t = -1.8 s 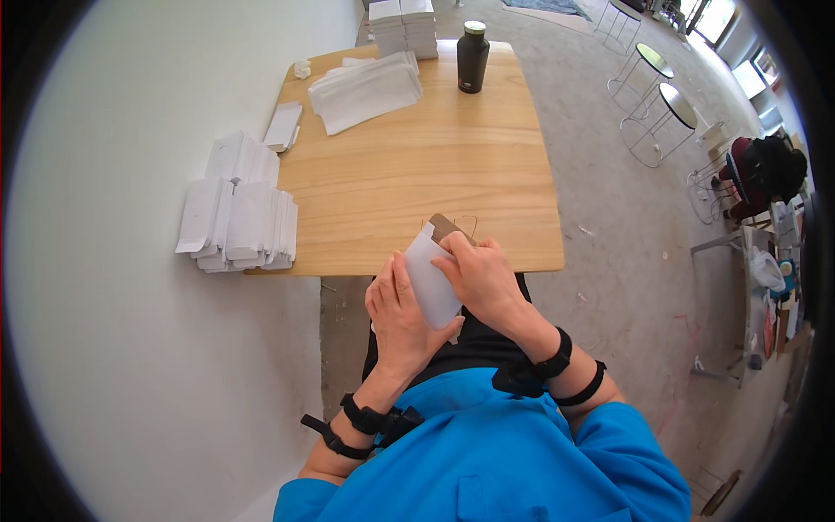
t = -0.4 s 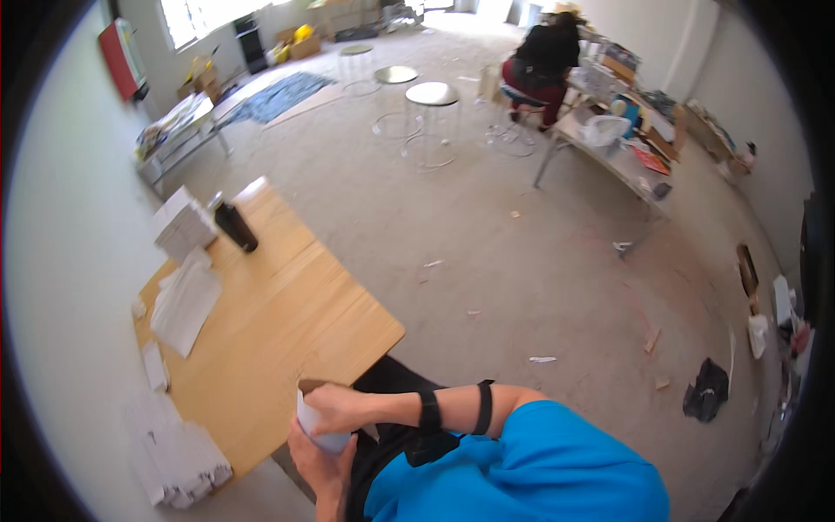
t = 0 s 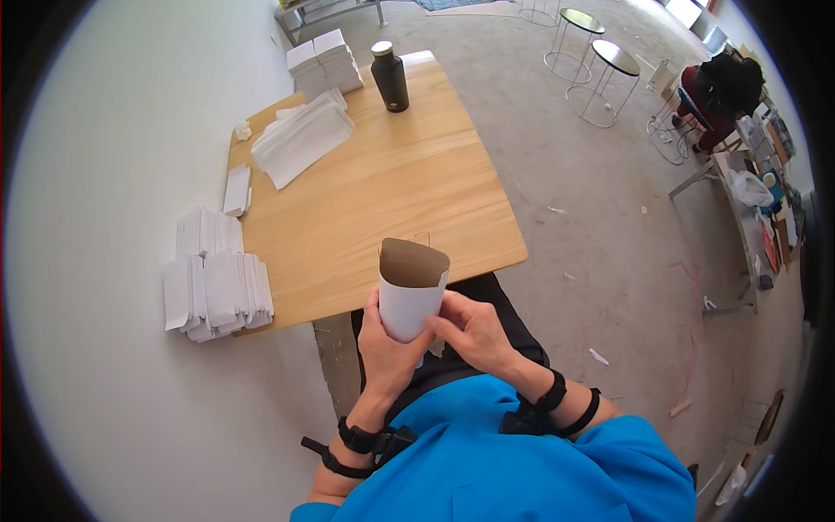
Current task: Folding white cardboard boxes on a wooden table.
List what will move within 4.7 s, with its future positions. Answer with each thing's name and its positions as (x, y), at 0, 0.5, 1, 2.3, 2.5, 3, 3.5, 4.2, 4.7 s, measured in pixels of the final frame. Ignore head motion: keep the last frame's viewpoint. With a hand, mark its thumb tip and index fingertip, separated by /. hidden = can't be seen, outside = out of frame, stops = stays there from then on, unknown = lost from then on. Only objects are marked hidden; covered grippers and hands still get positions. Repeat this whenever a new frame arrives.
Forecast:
white cardboard box: (411, 290) (415, 319) (415, 336) (424, 386) (426, 390) (430, 395) (428, 403) stops
left hand: (433, 320)/(379, 284) (385, 317)/(399, 311) (377, 321)/(369, 299) (400, 361)/(397, 352) (386, 361)/(392, 347) (390, 368)/(399, 356) (391, 384)/(403, 368) (394, 381)/(404, 369) (403, 395)/(406, 374)
right hand: (431, 318)/(435, 290) (431, 327)/(424, 326) (434, 300)/(431, 289) (431, 331)/(420, 325) (432, 335)/(425, 331) (432, 350)/(428, 350) (439, 360)/(433, 361) (439, 361)/(432, 362) (441, 386)/(431, 363)

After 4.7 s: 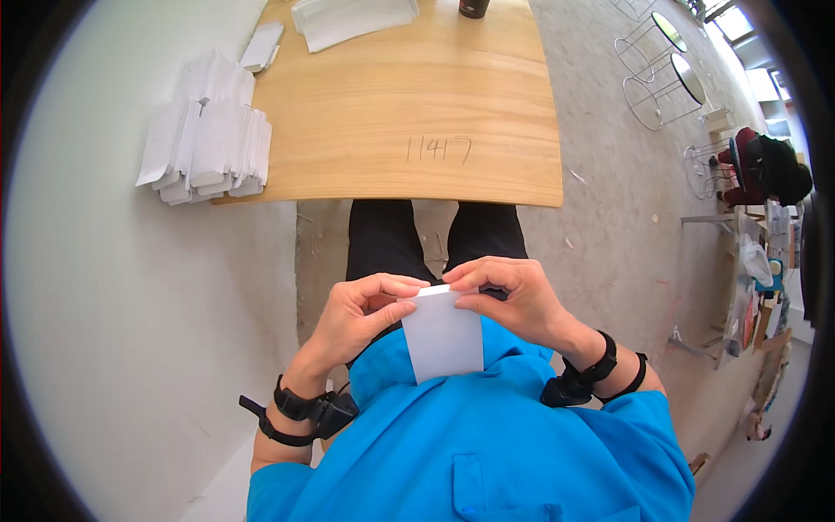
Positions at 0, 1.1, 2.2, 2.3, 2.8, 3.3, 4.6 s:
white cardboard box: (442, 334) (359, 260) (330, 246) (308, 236) (231, 196) (212, 142) (189, 65)
left hand: (412, 313)/(421, 288) (358, 257)/(370, 224) (334, 237)/(357, 224) (316, 241)/(342, 226) (260, 222)/(266, 206) (168, 183)/(150, 173) (146, 127)/(151, 119)
right hand: (461, 313)/(456, 282) (540, 280)/(516, 251) (373, 216)/(362, 177) (365, 222)/(360, 173) (306, 168)/(290, 136) (235, 138)/(251, 127) (282, 89)/(285, 106)

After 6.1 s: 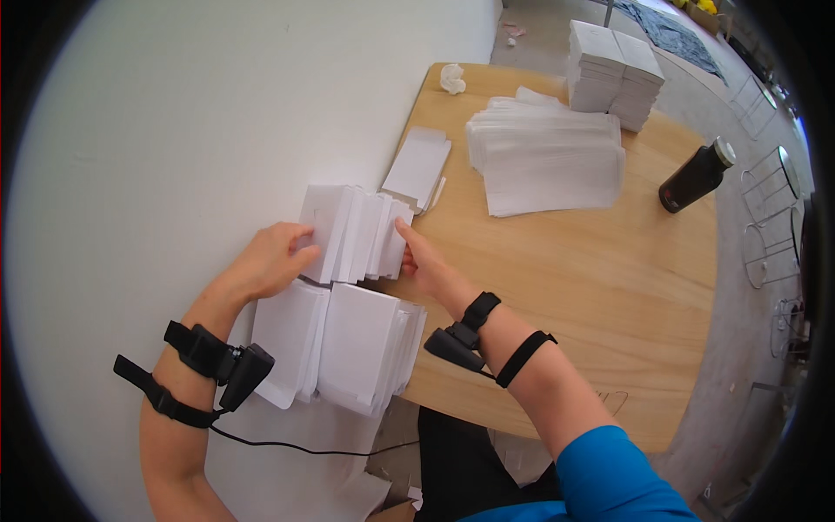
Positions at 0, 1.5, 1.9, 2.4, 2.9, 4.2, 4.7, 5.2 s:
white cardboard box: (324, 230) hidden hidden (409, 326) (435, 297) (441, 336) stops
stack of folded white boxes: (361, 235) (472, 52) (469, 65) (481, 77) stops
left hand: (317, 249)/(312, 229) (452, 14)/(439, 20) (460, 38)/(445, 31) (443, 45)/(416, 30) (309, 101)/(297, 75) (466, 379)/(462, 368) (493, 351)/(491, 342) (490, 354)/(487, 346)
right hand: (401, 223)/(394, 238) (493, 45)/(486, 67) (496, 68)/(510, 79) (519, 92)/(522, 90) (450, 289)/(473, 300) (536, 397)/(526, 384) (522, 403)/(513, 389) (521, 406)/(514, 393)

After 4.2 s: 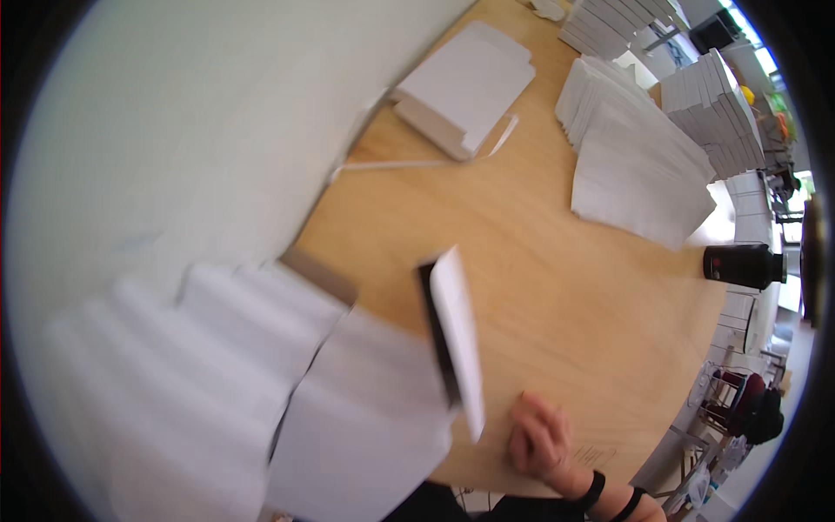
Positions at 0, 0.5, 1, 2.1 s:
white cardboard box: (453, 339) (453, 339) (453, 339) (505, 289)
left hand: (384, 347)/(382, 333) (421, 320)/(420, 308) (415, 322)/(414, 311) (365, 393)/(363, 384)
right hand: (523, 427)/(521, 413) (515, 439)/(515, 423) (513, 443)/(512, 428) (517, 426)/(513, 410)

